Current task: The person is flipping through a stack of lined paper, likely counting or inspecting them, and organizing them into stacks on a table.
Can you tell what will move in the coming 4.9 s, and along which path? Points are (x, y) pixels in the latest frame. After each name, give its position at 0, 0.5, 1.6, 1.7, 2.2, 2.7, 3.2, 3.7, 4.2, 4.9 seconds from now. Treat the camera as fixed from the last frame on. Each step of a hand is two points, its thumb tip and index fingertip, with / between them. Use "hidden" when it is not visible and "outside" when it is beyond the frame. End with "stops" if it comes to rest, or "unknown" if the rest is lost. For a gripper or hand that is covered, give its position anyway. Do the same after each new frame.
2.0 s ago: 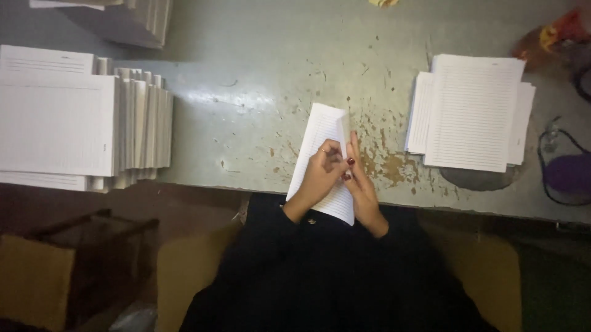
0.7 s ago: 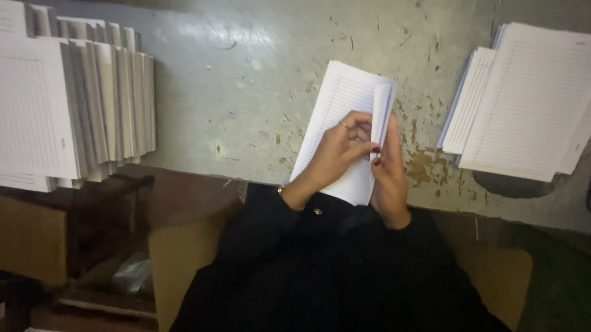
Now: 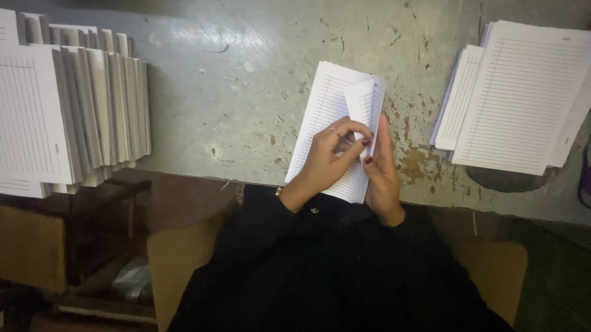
left hand: (367, 142)/(374, 132) (371, 143)/(372, 132) (372, 145)/(370, 131) (371, 145)/(370, 131) (369, 143)/(370, 131) (374, 148)/(371, 135) (370, 145)/(369, 134) (355, 138)/(367, 129) (371, 145)/(369, 135) (371, 144)/(369, 137)

